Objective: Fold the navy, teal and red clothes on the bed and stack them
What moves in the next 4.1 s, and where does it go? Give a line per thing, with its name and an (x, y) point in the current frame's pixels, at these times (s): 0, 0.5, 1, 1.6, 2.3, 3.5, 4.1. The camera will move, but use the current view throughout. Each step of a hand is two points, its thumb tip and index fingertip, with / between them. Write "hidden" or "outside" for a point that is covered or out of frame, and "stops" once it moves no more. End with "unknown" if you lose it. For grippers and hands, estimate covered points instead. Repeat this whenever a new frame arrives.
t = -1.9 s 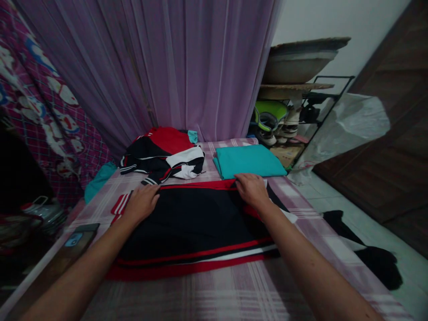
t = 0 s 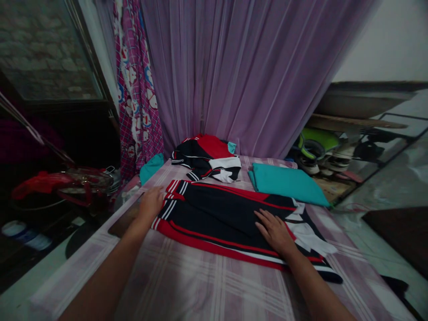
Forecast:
smartphone in a dark case: (127, 219) (135, 210) (142, 200) (146, 202) (138, 208) stops
left hand: (163, 193)/(163, 187) (148, 213)/(135, 204) (142, 193)/(148, 193) (139, 191)/(157, 194) (150, 208)/(139, 201) (205, 197)/(200, 186) (206, 196)/(200, 186)
right hand: (258, 223)/(254, 212) (258, 223)/(254, 212) (258, 223)/(254, 213) (258, 224)/(255, 213) (258, 224)/(255, 213) (283, 210)/(283, 202) (250, 214)/(250, 202)

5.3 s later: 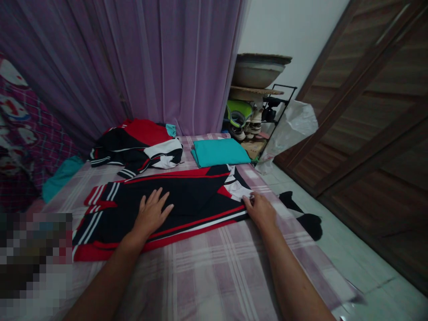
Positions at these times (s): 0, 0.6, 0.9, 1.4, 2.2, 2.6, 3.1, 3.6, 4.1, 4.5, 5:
navy, red and white striped jacket: (181, 207) (175, 210) (188, 220) (184, 223) (186, 221) (182, 221) (181, 220) (179, 214) stops
left hand: (172, 204)/(170, 193) (113, 251)/(131, 233) (113, 266)/(134, 247) (109, 225)/(105, 224) (117, 199)/(111, 200) (106, 199)/(105, 190) (141, 201)/(137, 191) (149, 204)/(141, 192) (149, 204)/(141, 192) (170, 190)/(162, 184) (146, 193)/(142, 188)
right hand: (247, 196)/(252, 194) (241, 196)/(244, 193) (255, 206)/(259, 205) (214, 202)/(213, 195) (183, 221)/(181, 212) (189, 216)/(185, 212) (167, 208)/(166, 199) (223, 185)/(224, 177) (193, 185)/(194, 178) (215, 180)/(216, 174) (216, 181)/(216, 175)

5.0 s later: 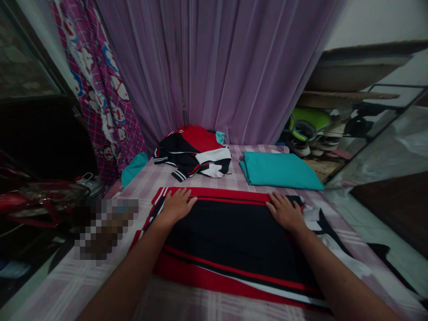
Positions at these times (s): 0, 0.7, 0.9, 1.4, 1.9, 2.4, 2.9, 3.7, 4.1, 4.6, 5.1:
navy, red and white striped jacket: (237, 239) (237, 239) (237, 239) (237, 239) (237, 239) (237, 239) (237, 239) (237, 239) (237, 239) (237, 239) (245, 254)
left hand: (194, 197)/(189, 190) (191, 198)/(186, 188) (191, 198)/(185, 188) (191, 197)/(186, 188) (191, 197)/(186, 188) (202, 206)/(200, 194) (198, 215)/(195, 203) (197, 215)/(194, 203) (198, 216)/(194, 203) (198, 215)/(195, 202) (167, 216)/(166, 204)
right hand: (268, 203)/(268, 195) (221, 203)/(223, 192) (233, 200)/(235, 191) (271, 202)/(274, 194) (238, 222)/(237, 206) unknown

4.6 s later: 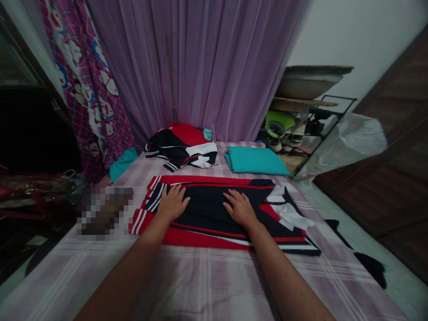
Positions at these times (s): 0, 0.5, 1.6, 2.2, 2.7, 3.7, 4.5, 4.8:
navy, red and white striped jacket: (217, 212) (227, 219) (226, 217) (226, 218) (222, 213) (215, 210) stops
left hand: (188, 199)/(186, 190) (161, 199)/(160, 191) (141, 208)/(144, 204) (160, 210)/(163, 199) (184, 217)/(182, 203) stops
right hand: (225, 204)/(222, 195) (239, 217)/(236, 204) (236, 226)/(230, 216) (236, 226)/(230, 216) (235, 225)/(231, 214) (285, 213)/(280, 206) (291, 221)/(296, 219) (297, 220)/(297, 219)

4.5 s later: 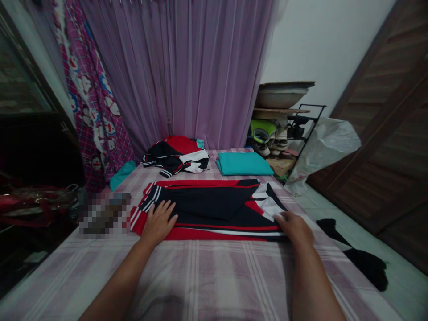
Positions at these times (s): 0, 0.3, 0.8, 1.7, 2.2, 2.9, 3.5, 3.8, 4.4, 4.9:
left hand: (175, 215)/(175, 204) (174, 216)/(175, 204) (174, 215)/(175, 204) (174, 215)/(174, 205) (194, 216)/(195, 203) (191, 190)/(194, 184) (188, 196)/(187, 195) (185, 195)/(185, 192) (192, 212)/(194, 206) (215, 212)/(215, 204)
right hand: (274, 214)/(280, 213) (279, 212)/(281, 212) (268, 221)/(266, 222) (247, 204)/(248, 199) (233, 195)/(230, 195) (250, 199)/(251, 202) (249, 197)/(247, 196) (246, 200)/(246, 199) (228, 190)/(227, 181) (218, 167)/(219, 167)

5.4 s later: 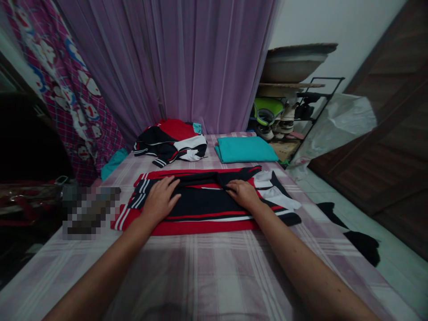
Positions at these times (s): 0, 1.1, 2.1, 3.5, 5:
navy, red and white striped jacket: (204, 201) (198, 197) (198, 200) (199, 196) (195, 197)
left hand: (180, 195)/(181, 183) (159, 161)/(159, 161) (167, 159)/(169, 159) (186, 180)/(186, 174) (177, 176)/(177, 173)
right hand: (228, 191)/(225, 188) (223, 146)/(222, 147) (236, 164)/(237, 164) (239, 153)/(241, 150) (203, 154)/(202, 152)

